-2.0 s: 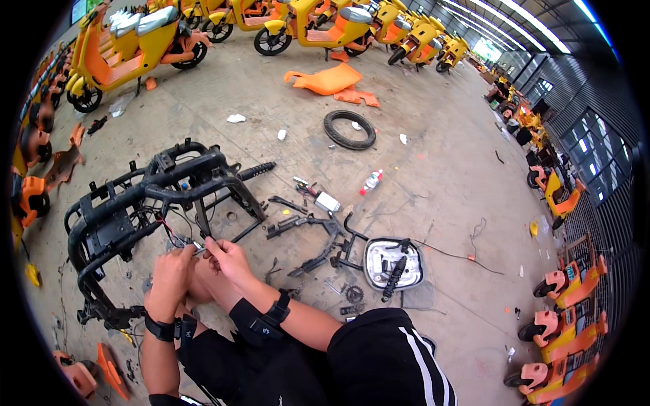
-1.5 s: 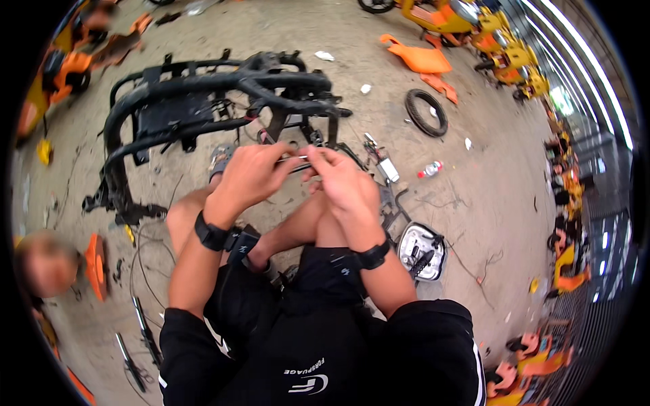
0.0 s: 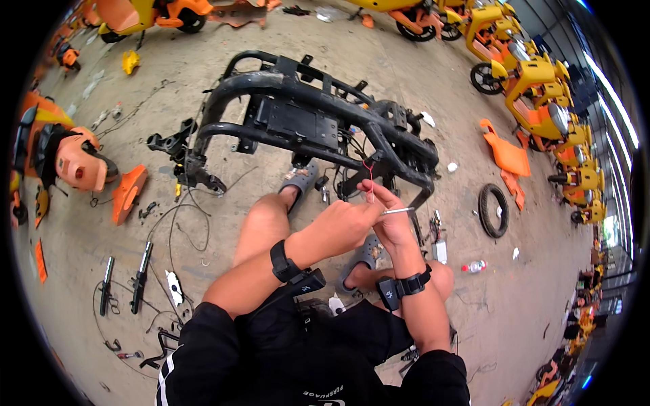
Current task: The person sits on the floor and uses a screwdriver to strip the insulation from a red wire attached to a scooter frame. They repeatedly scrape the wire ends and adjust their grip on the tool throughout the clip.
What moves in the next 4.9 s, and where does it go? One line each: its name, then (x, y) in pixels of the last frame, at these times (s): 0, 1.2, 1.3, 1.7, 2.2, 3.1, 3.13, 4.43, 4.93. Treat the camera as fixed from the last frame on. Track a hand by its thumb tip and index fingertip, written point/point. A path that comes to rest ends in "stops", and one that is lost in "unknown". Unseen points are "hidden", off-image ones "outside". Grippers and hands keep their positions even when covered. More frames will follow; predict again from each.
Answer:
right hand: (368, 194)/(363, 182) (371, 199)/(367, 191) (369, 201)/(365, 193) (361, 201)/(352, 196) (359, 202)/(349, 191) (357, 194)/(348, 194) (356, 194)/(347, 194) (358, 195)/(346, 190) (358, 192)/(345, 188)

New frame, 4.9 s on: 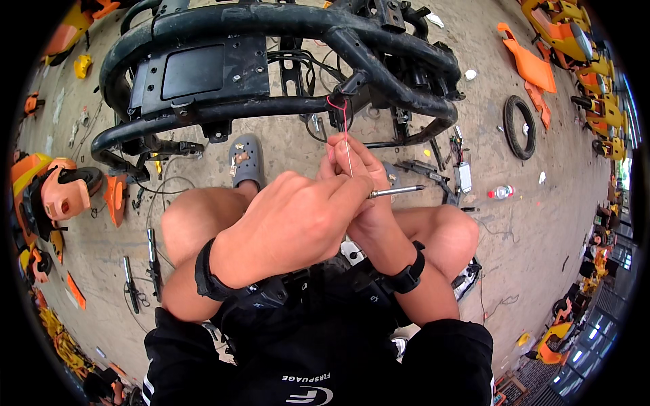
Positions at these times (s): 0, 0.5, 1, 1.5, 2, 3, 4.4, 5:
left hand: (352, 205)/(368, 188) (351, 204)/(364, 190) (353, 204)/(360, 193) (355, 206)/(362, 191) (352, 206)/(362, 190) (353, 206)/(366, 192) (357, 206)/(368, 190) (353, 206)/(353, 191)
right hand: (340, 144)/(319, 138) (338, 138)/(322, 136) (338, 133)/(321, 129) (337, 152)/(329, 124) (346, 144)/(332, 136) (342, 136)/(324, 132) (342, 128)/(326, 124) (337, 135)/(326, 124)

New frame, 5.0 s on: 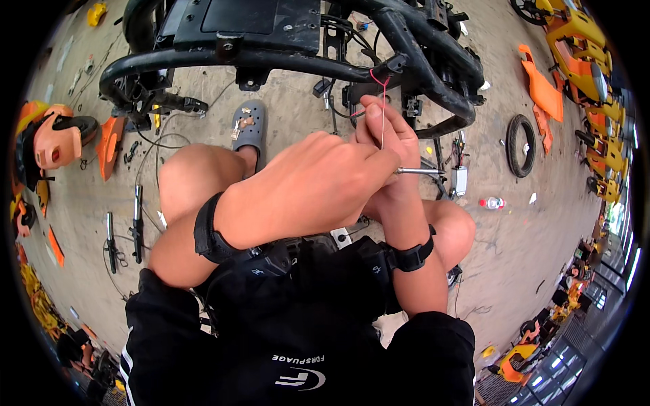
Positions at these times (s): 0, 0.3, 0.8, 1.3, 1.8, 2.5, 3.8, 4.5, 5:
right hand: (367, 110)/(356, 98) (374, 121)/(378, 98) (378, 115)/(377, 104) (378, 115)/(379, 108) (381, 116)/(384, 107) (381, 112)/(384, 105) (383, 96)/(382, 93) (373, 113)/(372, 93) (375, 108)/(355, 102)

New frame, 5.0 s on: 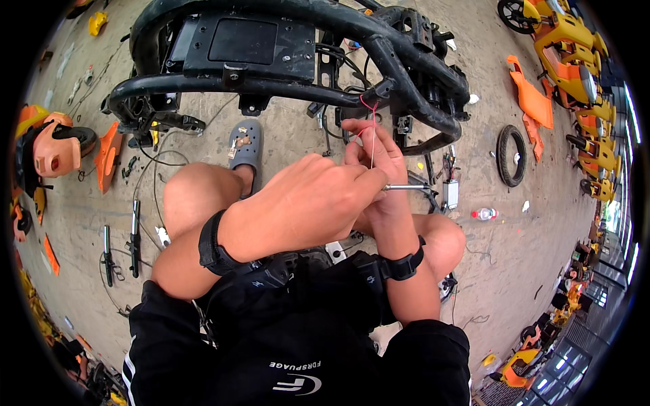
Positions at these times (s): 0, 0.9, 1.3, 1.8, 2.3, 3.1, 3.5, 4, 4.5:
red-handled screwdriver: (397, 187) (400, 188) (399, 188) (399, 188) (395, 189) (390, 196) (388, 197) (392, 200) (394, 198)
left hand: (361, 198)/(364, 185) (365, 199)/(364, 189) (365, 198)/(362, 190) (367, 199)/(364, 189) (368, 200)/(367, 187) (347, 210)/(345, 198) (342, 211)/(351, 195) (353, 214)/(362, 193) (349, 210)/(361, 191)
right hand: (366, 129)/(348, 124) (367, 119)/(350, 115) (368, 116)/(350, 114) (369, 112)/(352, 111) (396, 128)/(387, 117) (380, 135)/(371, 132) (378, 137)/(366, 131) (373, 135)/(365, 135) (370, 134)/(365, 133)

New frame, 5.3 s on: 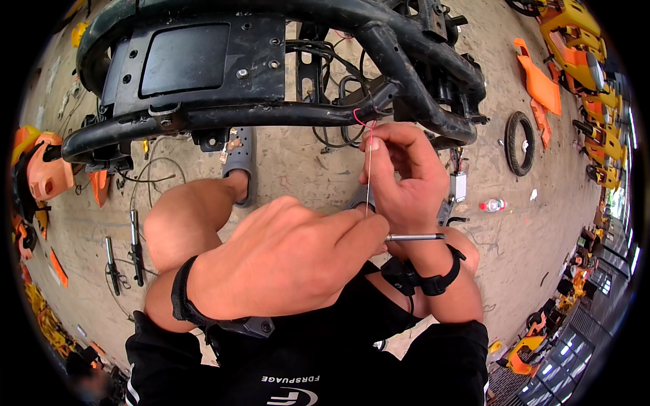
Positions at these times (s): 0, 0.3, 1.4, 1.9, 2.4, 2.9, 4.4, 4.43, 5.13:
right hand: (366, 143)/(368, 137) (369, 138)/(370, 133) (381, 163)/(379, 132) (391, 151)/(383, 156) (373, 147)/(366, 140) (372, 144)/(369, 141) (376, 152)/(374, 134) (376, 151)/(373, 134) (373, 147)/(362, 144)

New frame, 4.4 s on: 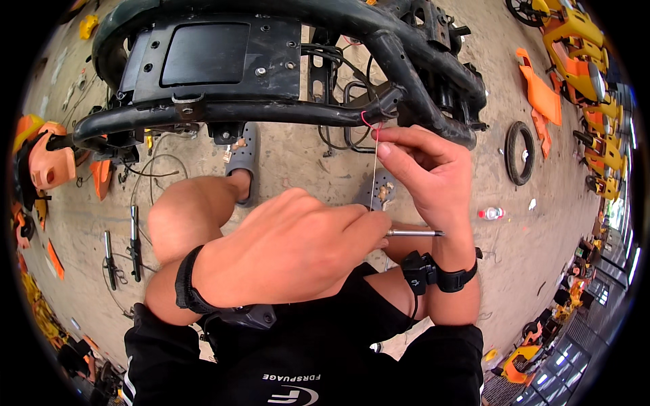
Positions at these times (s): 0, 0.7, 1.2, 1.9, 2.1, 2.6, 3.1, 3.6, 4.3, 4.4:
red-handled screwdriver: (401, 232) (410, 233) (410, 234) (408, 233) (402, 233) (411, 205) (353, 212) (355, 213) (362, 213) (363, 212)
left hand: (361, 246)/(368, 229) (356, 251)/(355, 238) (371, 249)/(378, 232) (359, 250)/(354, 237) (352, 248)/(355, 234) (361, 235)/(405, 192) (363, 145)/(358, 127) (365, 142)/(363, 135) (365, 132)/(364, 127) (365, 130)/(363, 127)
right hand: (379, 153)/(377, 137) (377, 149)/(366, 146) (347, 144)/(334, 156) (416, 135)/(403, 143) (417, 152)/(392, 152) (379, 207)/(360, 204) (378, 201)/(356, 209) (380, 204)/(353, 206) (381, 204)/(359, 215) (382, 203)/(360, 214)

